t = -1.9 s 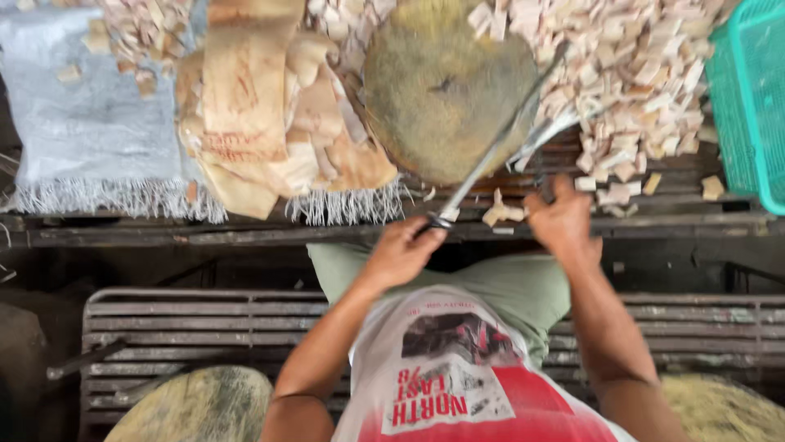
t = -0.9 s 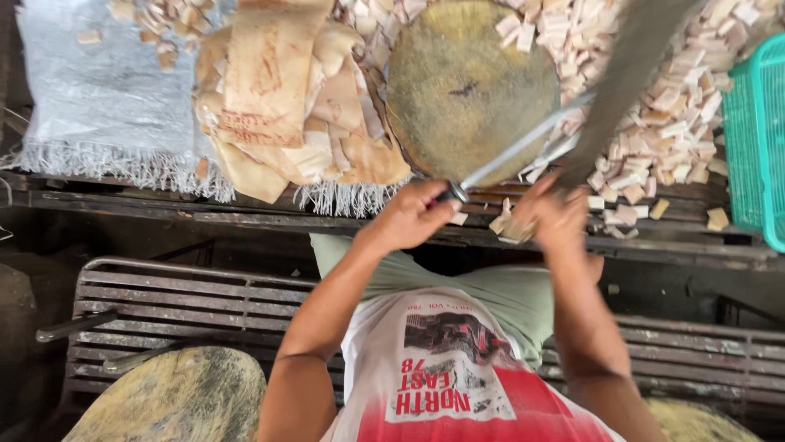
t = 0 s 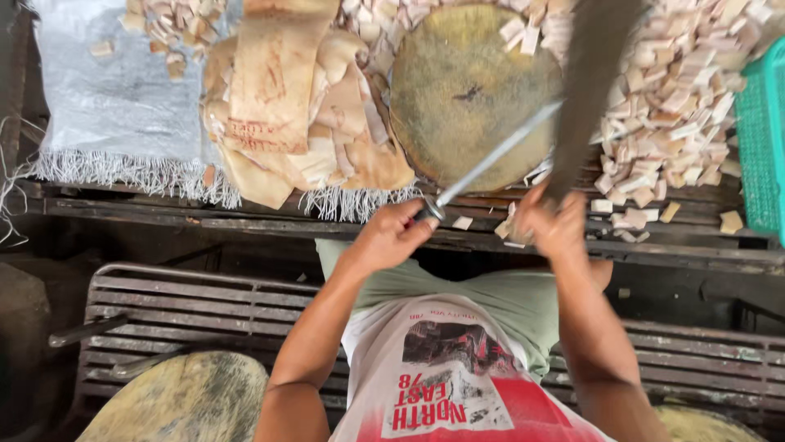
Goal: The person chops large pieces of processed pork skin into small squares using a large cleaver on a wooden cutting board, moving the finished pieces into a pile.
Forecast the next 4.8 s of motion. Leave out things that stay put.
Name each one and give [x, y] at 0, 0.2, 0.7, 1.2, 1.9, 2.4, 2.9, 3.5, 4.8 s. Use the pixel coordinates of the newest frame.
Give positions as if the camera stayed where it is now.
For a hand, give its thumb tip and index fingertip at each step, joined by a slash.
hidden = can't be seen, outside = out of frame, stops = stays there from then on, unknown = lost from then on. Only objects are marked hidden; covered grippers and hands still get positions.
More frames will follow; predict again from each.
long cleaver with wooden handle: [583, 104] [545, 105] [517, 127] [443, 116] [435, 33] outside outside outside outside
honing steel with black handle: [497, 152] [512, 131] [463, 131] [500, 84] [389, 39] [419, 17] stops
long tan pork skin sheet with red stamp: [277, 74] [277, 74] [277, 74] [277, 74] [277, 74] [300, 66] [299, 48] [306, 46] [284, 14]
left hand: [434, 220]/[428, 217] [439, 214]/[429, 213] [402, 221]/[400, 221] [426, 175]/[421, 172] [375, 90]/[367, 103] outside outside outside outside
right hand: [525, 207]/[528, 202] [496, 210]/[498, 203] [560, 183]/[570, 175] [456, 227]/[458, 233] [404, 84]/[408, 87] outside outside outside outside

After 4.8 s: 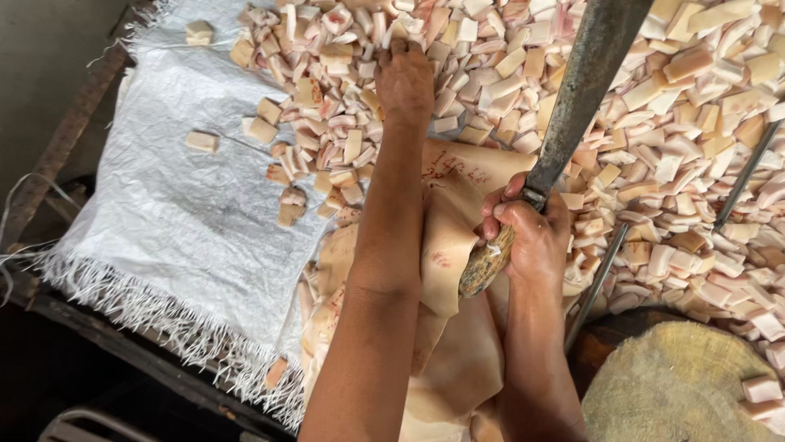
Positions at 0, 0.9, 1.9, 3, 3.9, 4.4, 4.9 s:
long cleaver with wooden handle: [564, 129] [464, 12] [581, 232] [593, 335] [685, 431] outside outside
broad tan pork skin sheet with pink patch: hidden [423, 144] [431, 248] [459, 309] [435, 297] stops
white pork skin slab: hidden hidden hidden [543, 281] outside outside outside
left hand: [423, 65]/[411, 48] [397, 43]/[392, 35] [467, 330]/[467, 295] [481, 212]/[449, 194] unknown
right hand: [507, 208]/[515, 189] [434, 48]/[439, 38] [520, 323]/[527, 316] [543, 405]/[546, 400] outside outside outside

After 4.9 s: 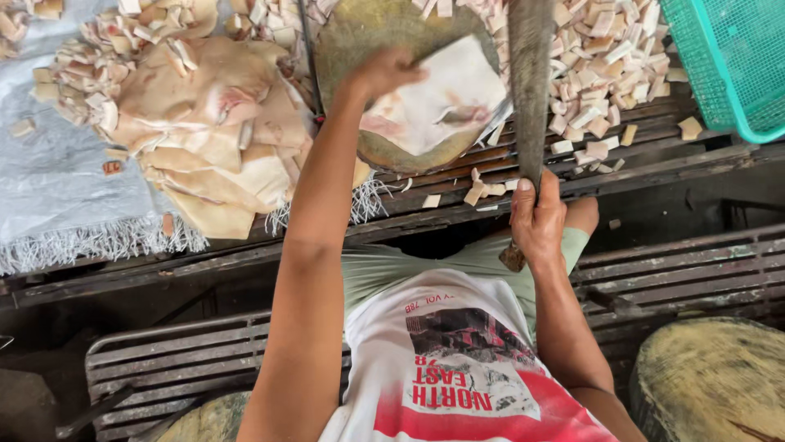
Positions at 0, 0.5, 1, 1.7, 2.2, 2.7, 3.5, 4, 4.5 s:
long cleaver with wooden handle: [530, 117] [454, 108] [654, 106] [492, 109] [483, 117] [433, 129] [478, 128] [428, 130] [442, 116]
white pork skin slab: [435, 98] [442, 98] [432, 101] [472, 65] stops
small white pork skin piece: hidden hidden hidden [415, 131] [387, 132] [406, 141] [407, 138] [412, 132] [415, 123]
left hand: [426, 80]/[401, 79] [396, 113]/[384, 97] [390, 109]/[381, 99] [398, 124]/[390, 110] [377, 134]/[373, 132] [396, 150]/[391, 152] [399, 142]/[396, 137] [408, 142]/[376, 125] [413, 141]/[372, 116]
right hand: [520, 182]/[528, 166] [496, 185]/[496, 152] [567, 156]/[607, 133] [514, 167]/[521, 128] [531, 193]/[523, 165] [481, 200]/[474, 163] [503, 202]/[505, 163] [475, 200]/[470, 164] [490, 206]/[482, 170]

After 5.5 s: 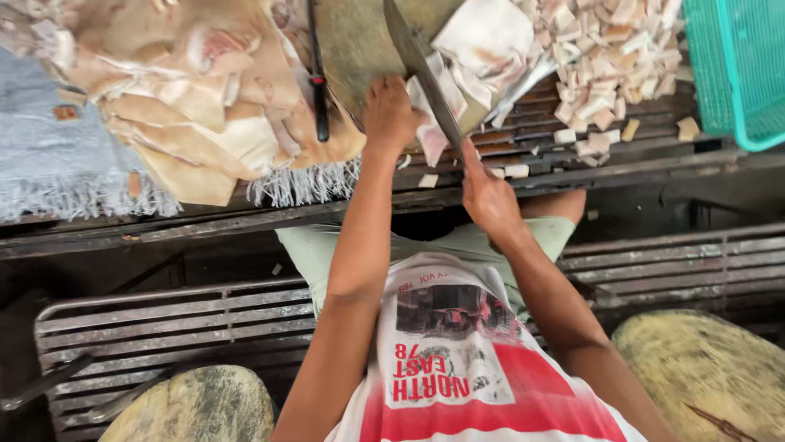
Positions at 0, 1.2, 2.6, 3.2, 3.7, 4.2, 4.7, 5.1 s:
long cleaver with wooden handle: [435, 98] [547, 94] [482, 91] [493, 91] [479, 87] [488, 78] [672, 79] [472, 103]
white pork skin slab: [486, 39] [486, 39] [441, 96] [436, 100] [458, 87] [462, 80] [462, 80] [470, 94]
small white pork skin piece: [432, 110] [360, 30] stops
left hand: [420, 119]/[398, 86] [465, 58]/[430, 14] [427, 102]/[406, 85] [418, 106]/[402, 89] [436, 92]/[424, 88] [440, 86]/[428, 80] [440, 88]/[428, 86] [452, 101]/[434, 83]
right hand: [467, 181]/[470, 141] [537, 160]/[558, 129] [508, 173]/[514, 134] [510, 179]/[521, 142] [501, 170]/[511, 131] [513, 168]/[519, 134] [601, 160]/[657, 135] [497, 186]/[505, 146]

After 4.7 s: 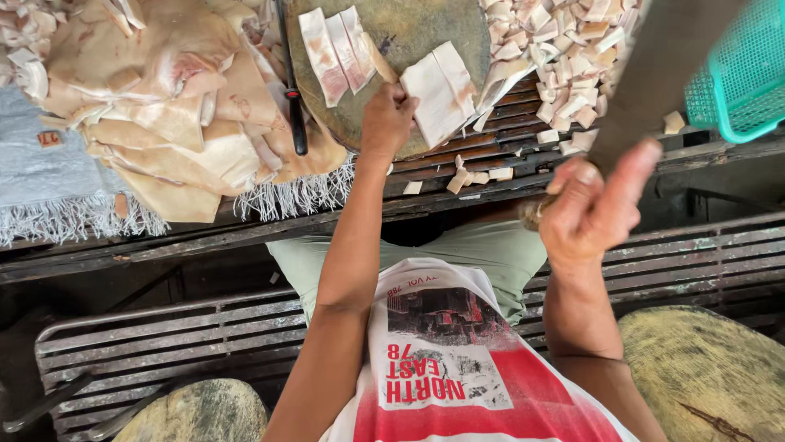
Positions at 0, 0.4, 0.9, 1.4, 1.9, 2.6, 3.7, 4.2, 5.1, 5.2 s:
long cleaver with wooden handle: [644, 92] [451, 114] [485, 111] [565, 109] [502, 99] [574, 104] [521, 108] [551, 101] [489, 85] [490, 85]
white pork skin slab: [438, 93] [449, 105] hidden hidden hidden hidden hidden hidden hidden hidden
pork skin strip: hidden hidden [402, 42] [379, 19] stops
pork skin strip: hidden hidden [457, 89] [479, 75] [374, 65] [339, 60] stops
narrow pork skin strip: hidden hidden hidden hidden hidden [513, 75] [486, 71] [464, 68] [458, 78] [453, 82]
left hand: [419, 100]/[407, 99] [433, 112]/[414, 95] [404, 60]/[393, 50] [468, 86]/[455, 56] [400, 65]/[378, 32] [485, 82]/[488, 53] [474, 86]/[473, 88] [452, 70]/[448, 69] [436, 86]/[434, 76] [435, 85]/[435, 75]
right hand: [578, 175]/[631, 151] [482, 197]/[487, 157] [494, 179]/[508, 142] [544, 175]/[571, 140] [506, 177]/[522, 140] [557, 169]/[582, 139] [519, 184]/[536, 153] [551, 167]/[575, 131] [512, 179]/[525, 138] [513, 178]/[525, 137]

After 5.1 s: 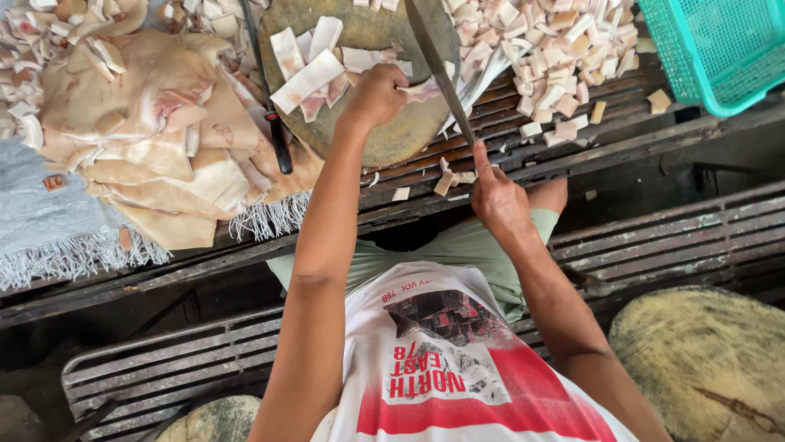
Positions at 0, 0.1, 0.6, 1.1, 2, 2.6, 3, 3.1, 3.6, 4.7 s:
long cleaver with wooden handle: [449, 92] [451, 92] [449, 96] [441, 98] [488, 101] [503, 100] [418, 117] [416, 126] [458, 128] [414, 132]
pork skin strip: [307, 81] [307, 81] [307, 81] [307, 81] [307, 81] [383, 51] [377, 109] [372, 111] [410, 141] [398, 146]
pork skin strip: [368, 60] [368, 60] [368, 60] [368, 60] [371, 51] [406, 57] stops
left hand: [405, 98]/[401, 89] [404, 96]/[403, 87] [416, 93]/[410, 91] [420, 100]/[409, 93] [376, 57]/[372, 46] [401, 75]/[384, 52] [393, 118]/[384, 108] [384, 116]/[373, 106] [395, 153]/[395, 129] [390, 164]/[386, 145]
right hand: [487, 180]/[491, 140] [487, 180]/[491, 139] [486, 180]/[488, 142] [483, 191]/[486, 151] [503, 185]/[515, 148] [510, 180]/[520, 143] [477, 196]/[471, 162] [482, 200]/[473, 167] [497, 208]/[497, 175] [475, 213]/[471, 178]

